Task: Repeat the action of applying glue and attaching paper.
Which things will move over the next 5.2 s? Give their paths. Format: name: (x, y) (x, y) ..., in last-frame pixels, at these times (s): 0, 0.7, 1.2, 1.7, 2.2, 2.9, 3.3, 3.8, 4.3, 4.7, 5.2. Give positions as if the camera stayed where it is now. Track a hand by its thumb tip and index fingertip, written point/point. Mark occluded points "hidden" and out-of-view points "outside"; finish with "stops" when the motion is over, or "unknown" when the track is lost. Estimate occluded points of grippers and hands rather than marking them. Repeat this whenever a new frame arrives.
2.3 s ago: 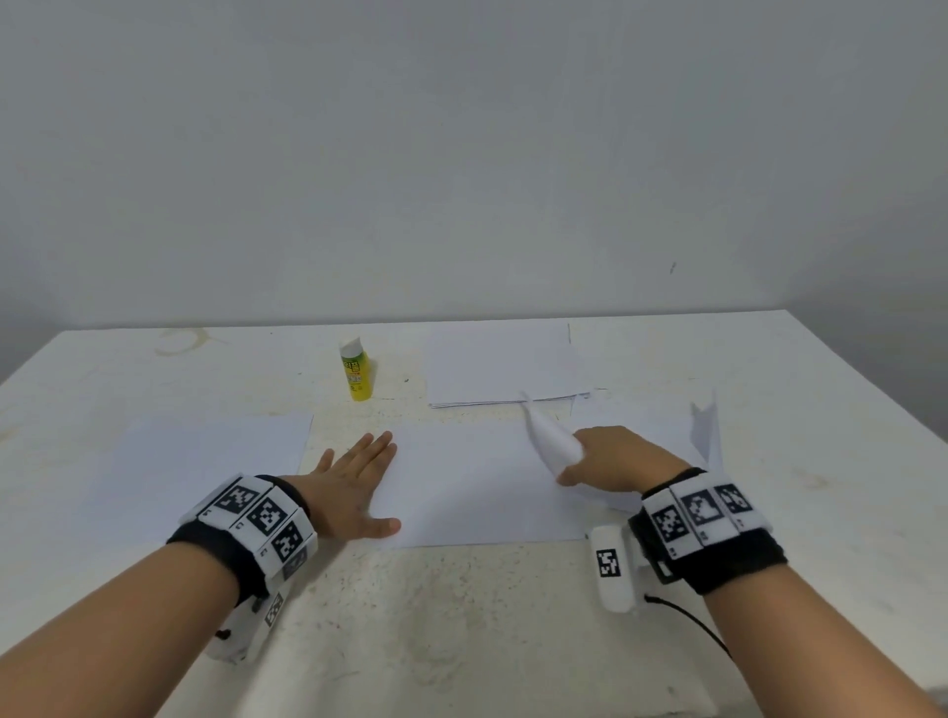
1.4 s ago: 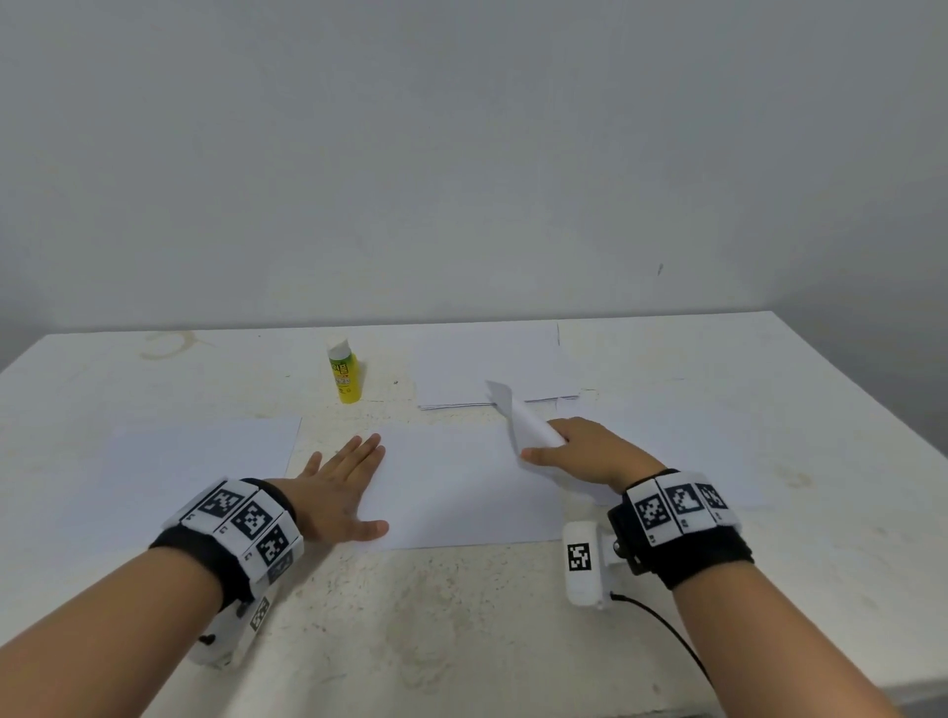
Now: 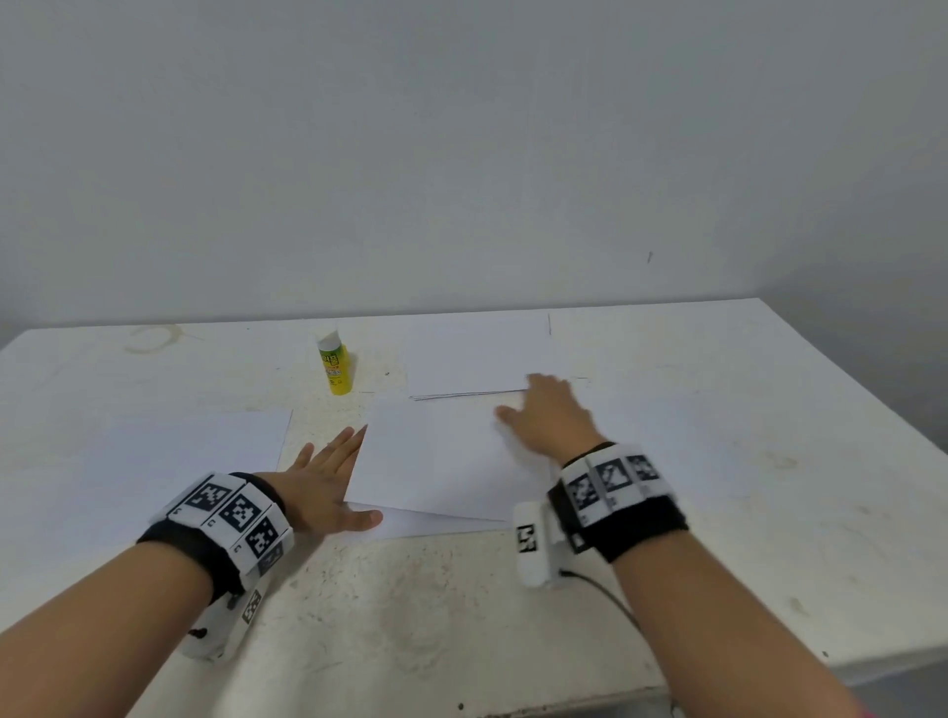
left hand: (397, 519)/(375, 433) (396, 517)/(372, 432) (402, 516)/(379, 432) (402, 515)/(374, 433) (401, 518)/(379, 439) (402, 518)/(375, 435) (393, 525)/(367, 443) (384, 537)/(355, 433) (391, 541)/(348, 431) (366, 505)/(343, 429) (400, 530)/(369, 429)
right hand: (494, 407)/(533, 377) (487, 441)/(540, 389) (402, 496)/(430, 435) (387, 499)/(446, 418) (386, 487)/(430, 432) (386, 497)/(437, 434) (389, 487)/(427, 440) (387, 506)/(420, 440) (373, 518)/(412, 446) (420, 482)/(417, 445) (425, 493)/(419, 444)

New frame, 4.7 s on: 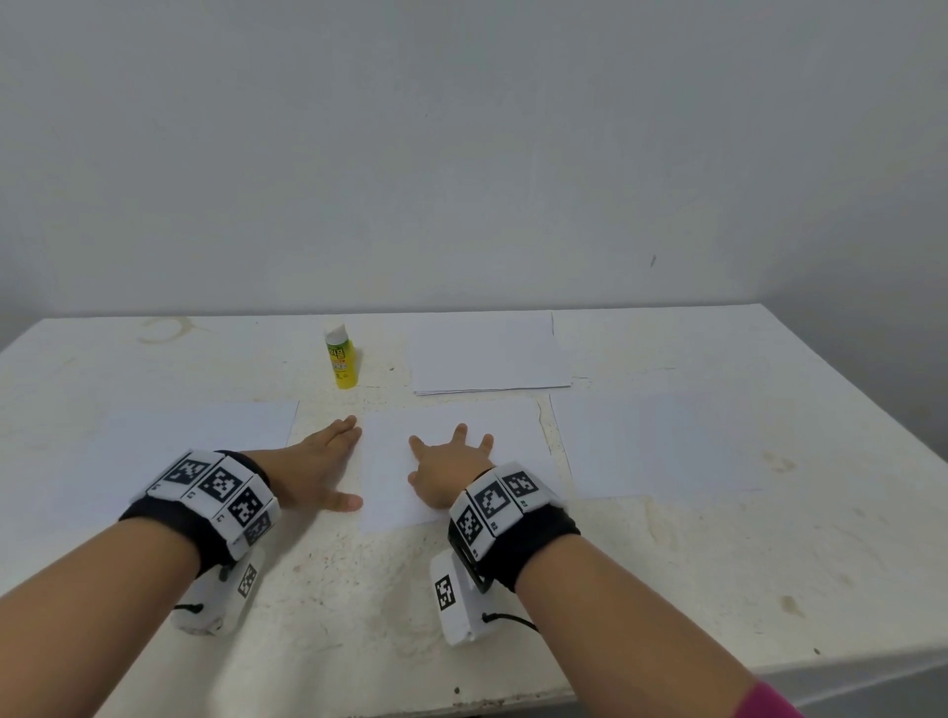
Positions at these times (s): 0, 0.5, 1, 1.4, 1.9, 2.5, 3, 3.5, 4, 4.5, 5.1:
white paper sheet: (456, 460) (455, 458) (453, 461) (453, 461) (451, 464) (437, 473) (442, 459) stops
left hand: (369, 495)/(348, 421) (402, 520)/(373, 422) (402, 522)/(373, 424) (394, 527)/(376, 423) (417, 485)/(405, 414) (410, 491)/(401, 419) (411, 468)/(390, 400) (414, 519)/(391, 414) (413, 508)/(393, 415) (415, 510)/(396, 413) (406, 516)/(393, 418)
right hand: (421, 474)/(420, 439) (427, 485)/(421, 438) (444, 480)/(435, 413) (493, 471)/(512, 399) (493, 459)/(510, 433) (463, 472)/(490, 439) (456, 458)/(500, 426) (459, 457)/(501, 422) (469, 453)/(508, 419) stops

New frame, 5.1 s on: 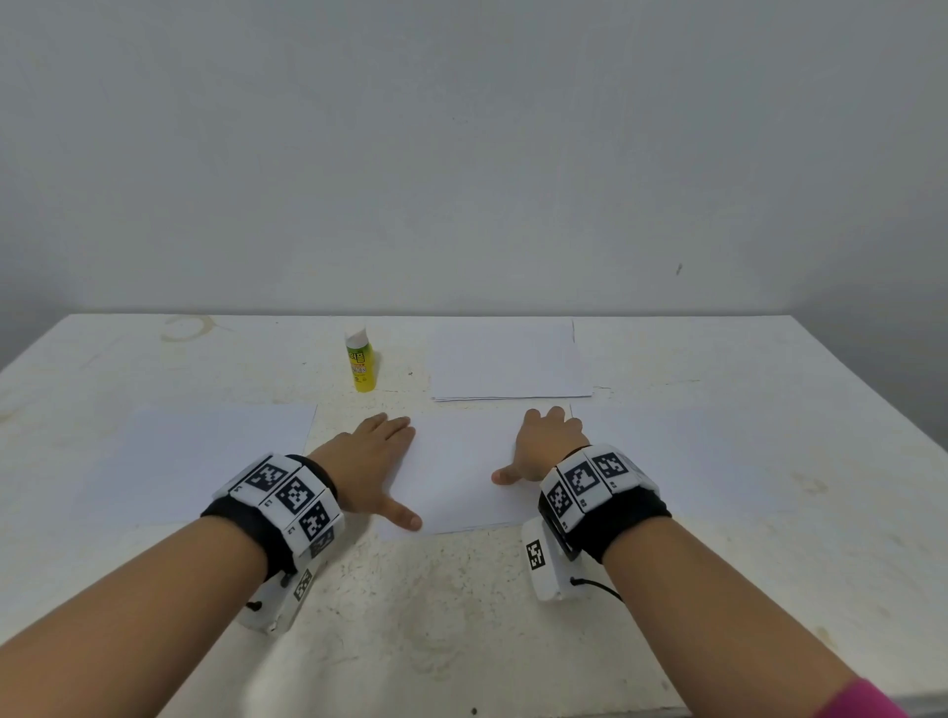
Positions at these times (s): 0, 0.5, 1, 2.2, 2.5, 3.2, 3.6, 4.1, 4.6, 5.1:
left hand: (424, 527)/(411, 424) (425, 532)/(413, 426) (422, 534)/(403, 423) (412, 538)/(403, 422) (411, 538)/(402, 422) (415, 543)/(407, 422) (417, 543)/(408, 420) (419, 521)/(405, 424) (412, 491)/(410, 419) (400, 539)/(386, 418)
right hand: (494, 468)/(535, 428) (495, 470)/(535, 429) (459, 468)/(446, 416) (457, 525)/(465, 424) (534, 513)/(532, 411) (476, 506)/(468, 425) (545, 456)/(538, 404) (583, 509)/(543, 403) (583, 507)/(543, 404) (576, 513)/(544, 389)

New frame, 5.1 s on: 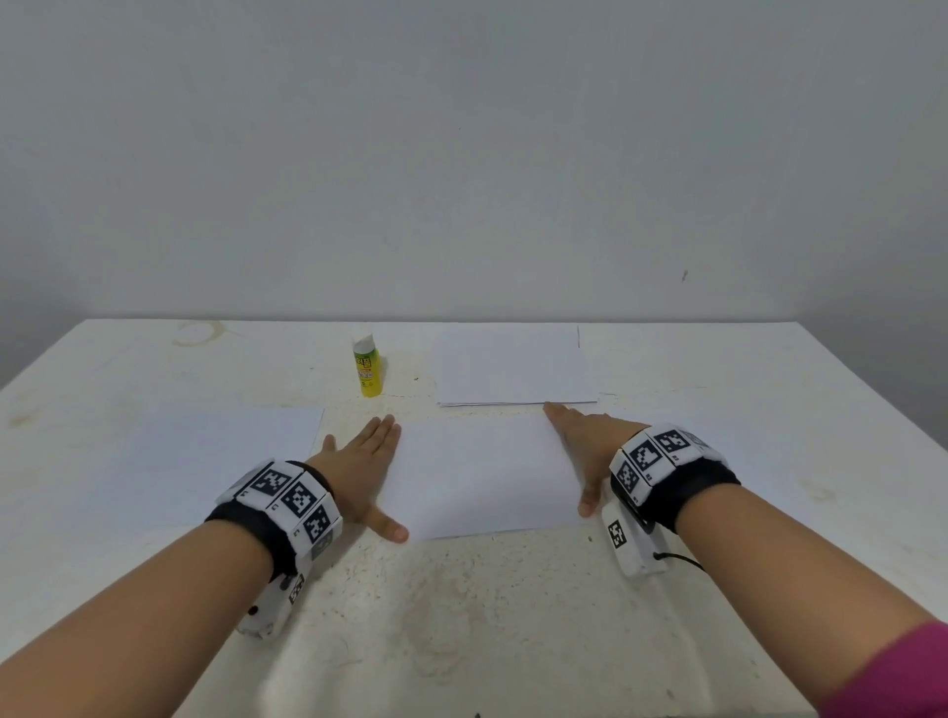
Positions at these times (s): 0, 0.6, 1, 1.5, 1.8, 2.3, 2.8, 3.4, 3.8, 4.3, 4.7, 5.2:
white paper sheet: (476, 474) (476, 474) (476, 474) (476, 474) (476, 474) (476, 474) (478, 471) (478, 470) (483, 461) (513, 376) (515, 355) (512, 363)
white paper sheet: hidden hidden hidden hidden hidden hidden hidden (478, 473) (482, 464) (514, 380) (515, 359) (512, 367)
left hand: (405, 543)/(392, 423) (405, 543)/(393, 423) (409, 545)/(393, 424) (406, 543)/(392, 423) (413, 545)/(392, 424) (407, 542)/(393, 423) (410, 545)/(393, 424) (407, 542)/(394, 425) (413, 533)/(388, 420) (440, 510)/(392, 423) (444, 518)/(395, 424) (428, 514)/(396, 420)
right hand: (581, 519)/(549, 395) (579, 514)/(544, 387) (557, 500)/(553, 378) (558, 493)/(550, 392) (540, 470)/(553, 378) (535, 450)/(549, 377) (548, 435)/(562, 395) (539, 457)/(518, 434) (542, 458)/(518, 418) (575, 379)/(554, 343) (560, 354)/(549, 314) (559, 371)/(549, 322)

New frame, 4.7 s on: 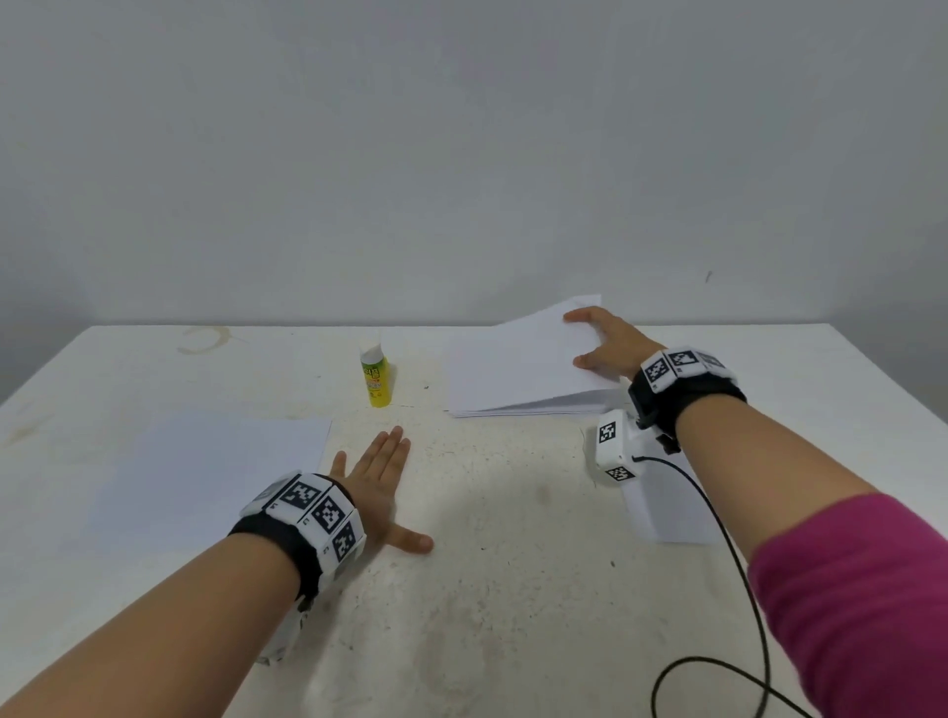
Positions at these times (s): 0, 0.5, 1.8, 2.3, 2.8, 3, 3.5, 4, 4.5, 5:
white paper sheet: (218, 480) (218, 480) (218, 480) (218, 480) (218, 480) (218, 480) (211, 482) (210, 478) (430, 493) (438, 500)
left hand: (457, 544)/(405, 437) (441, 542)/(405, 434) (439, 545)/(406, 435) (433, 549)/(402, 439) (435, 546)/(394, 447) (425, 515)/(382, 441) (304, 506)/(279, 447) (267, 450)/(279, 433) (530, 526)/(489, 497) (450, 527)/(486, 469)
right hand: (577, 362)/(566, 320) (576, 379)/(565, 326) (583, 380)/(592, 374) (571, 477)/(619, 415) (583, 588)/(626, 452) (581, 587)/(627, 452) (581, 586)/(628, 453) (582, 592)/(624, 452) (584, 592)/(624, 450) (567, 452)/(623, 456)

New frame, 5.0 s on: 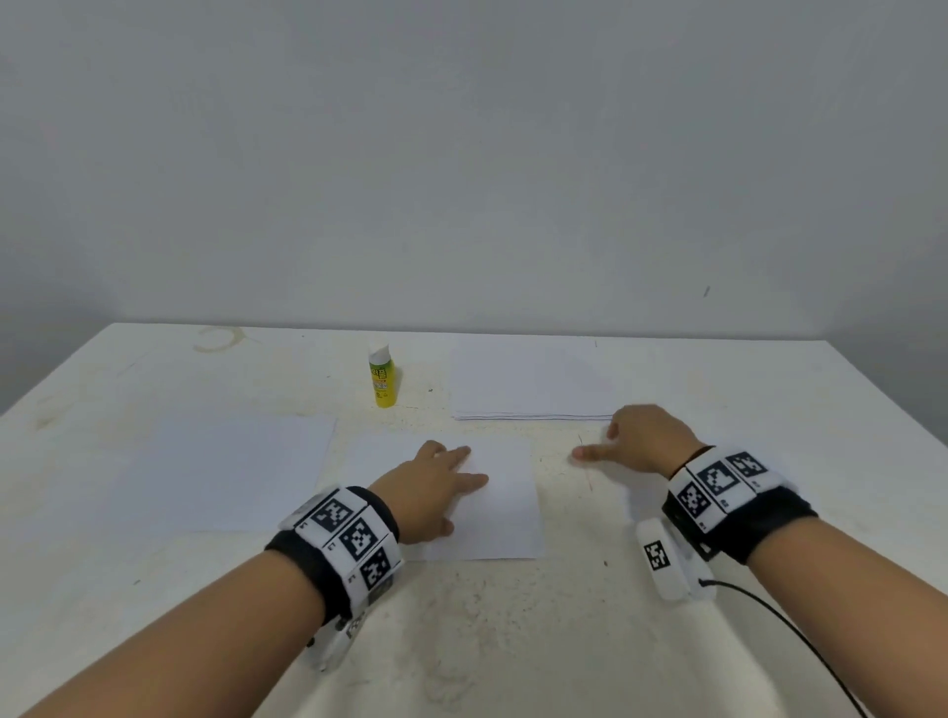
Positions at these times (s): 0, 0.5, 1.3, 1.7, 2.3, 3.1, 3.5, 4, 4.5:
yellow glue stick: (384, 378) (384, 378) (543, 418) (540, 430) (571, 493) (506, 403) (487, 422) (545, 494) (574, 459)
white paper sheet: (438, 496) (449, 500) (468, 492) (464, 493) (463, 501) (473, 533) (474, 536) (473, 533) (472, 522)
left hand: (449, 523)/(486, 469) (454, 529)/(465, 470) (480, 519)/(474, 456) (480, 518)/(475, 455) (451, 499)/(474, 459) (474, 536)/(455, 477) (475, 548)/(456, 477) (445, 516)/(470, 462) (450, 543)/(443, 477)
right hand: (565, 455)/(619, 460) (386, 389)/(398, 359) (535, 435)/(536, 411) (534, 438)/(529, 419) (583, 502)/(552, 486) (499, 417)/(498, 396) (477, 435)/(476, 422) (539, 505)/(531, 492) (562, 463)/(561, 436)

